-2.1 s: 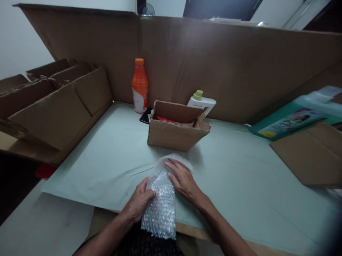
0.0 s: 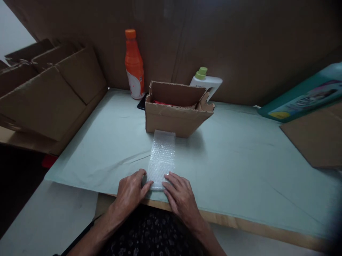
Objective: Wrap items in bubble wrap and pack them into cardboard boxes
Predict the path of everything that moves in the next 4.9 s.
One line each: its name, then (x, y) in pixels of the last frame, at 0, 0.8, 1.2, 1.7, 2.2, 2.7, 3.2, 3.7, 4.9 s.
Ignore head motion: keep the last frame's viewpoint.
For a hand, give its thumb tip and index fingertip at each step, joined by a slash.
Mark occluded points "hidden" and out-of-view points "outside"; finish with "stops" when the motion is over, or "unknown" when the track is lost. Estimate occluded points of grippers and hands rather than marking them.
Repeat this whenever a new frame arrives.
bubble wrap sheet: (161, 161) (164, 164) (164, 163) (164, 172) (163, 175) (175, 184) (238, 136) (186, 111) (174, 114)
left hand: (149, 181)/(146, 177) (155, 189)/(157, 176) (154, 170)/(156, 161) (155, 172)/(157, 161) (161, 181)/(164, 174) (168, 189)/(174, 179) (154, 118)/(161, 116) (154, 123)/(161, 121) (155, 122)/(163, 116)
right hand: (169, 189)/(162, 185) (168, 185)/(164, 179) (168, 183)/(165, 173) (169, 183)/(167, 171) (166, 180)/(164, 176) (174, 185)/(173, 179) (240, 139)/(243, 128) (191, 110)/(185, 109) (183, 114)/(168, 118)

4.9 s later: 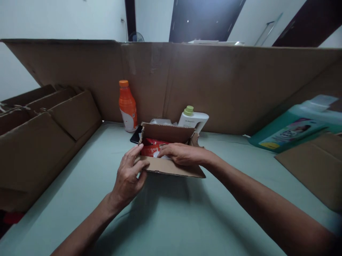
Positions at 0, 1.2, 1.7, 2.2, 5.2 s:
bubble wrap sheet: (163, 154) (175, 178) (175, 178) (175, 178) hidden
open cardboard box with flat red packets: (171, 151) (175, 168) (188, 188) (252, 214) hidden
open cardboard box with red snack bags: (29, 146) (29, 146) (29, 146) hidden (137, 174)
left hand: (142, 167)/(150, 161) (137, 192)/(128, 169) (146, 205)/(139, 185) (209, 222)/(198, 192) (106, 199)/(105, 191)
right hand: (172, 155)/(157, 158) (183, 191)/(182, 184) unknown

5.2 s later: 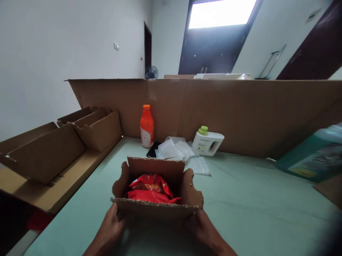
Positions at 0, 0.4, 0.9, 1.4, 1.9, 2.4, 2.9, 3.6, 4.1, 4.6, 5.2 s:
open cardboard box with red snack bags: (155, 191) (161, 188) (156, 187) (152, 186) (183, 172) (181, 185) (178, 173) (188, 166) stops
bubble wrap sheet: (197, 166) (194, 160) (236, 199) (257, 219) (241, 200) (261, 216) (261, 216) outside outside outside outside
left hand: (127, 213)/(124, 205) (135, 206)/(132, 202) (134, 209)/(129, 206) (136, 207)/(128, 204) (158, 194)/(151, 178) (158, 202)/(153, 195) (159, 190)/(151, 176) outside (150, 194)/(141, 176) (157, 202)/(157, 182) outside/(156, 244)

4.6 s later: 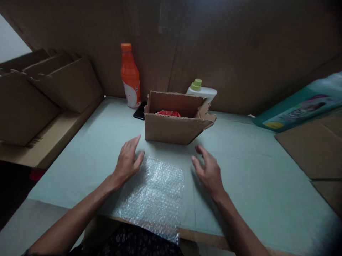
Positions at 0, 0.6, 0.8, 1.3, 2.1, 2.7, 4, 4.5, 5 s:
bubble wrap sheet: (153, 196) (153, 192) (152, 195) (156, 194) (158, 189) (163, 190) (163, 188) (163, 181) (165, 194)
left hand: (143, 152)/(143, 136) (137, 197)/(142, 180) (126, 231)/(137, 192) (134, 182)/(133, 187) (138, 168)/(139, 154) (140, 224)/(158, 208) (151, 207)/(160, 198) (152, 185)/(146, 169) (161, 201)/(158, 176)
right hand: (189, 156)/(190, 144) (183, 235)/(168, 216) (171, 230)/(162, 226) (178, 190)/(177, 191) (179, 201)/(180, 180) (174, 205)/(167, 199) (169, 203)/(160, 196) (168, 188)/(165, 179) (167, 203)/(164, 184)

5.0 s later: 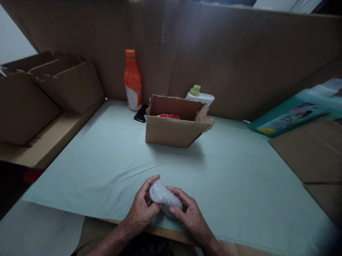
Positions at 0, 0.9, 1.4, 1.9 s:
open cardboard box with red snack bags: (176, 123) (177, 119) (175, 120) (169, 124)
bubble wrap sheet: (166, 197) (188, 123) (185, 122) (189, 121)
left hand: (162, 203)/(159, 178) (158, 129)/(166, 129) (157, 127)/(167, 123) (156, 134)/(150, 121)
right hand: (168, 206)/(165, 187) (180, 117)/(186, 116) (183, 121)/(181, 120) (189, 142)/(194, 130)

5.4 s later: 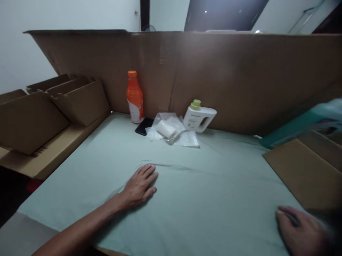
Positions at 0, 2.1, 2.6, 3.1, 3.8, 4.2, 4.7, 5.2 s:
open cardboard box with clear snack bag: (83, 101) (153, 173) (165, 156) (172, 138) (172, 133) stops
bubble wrap sheet: (187, 139) (185, 142) (204, 137) (223, 132) (185, 172) (162, 185) (158, 186) (148, 201)
left hand: (156, 192)/(162, 177) (121, 188)/(120, 177) (146, 170)/(140, 159) (151, 154)/(148, 149) (150, 149)/(148, 140) (138, 168)/(139, 160) (136, 189)/(142, 172) (125, 209)/(133, 193)
right hand: (271, 205)/(272, 207) (198, 142)/(194, 144) unknown

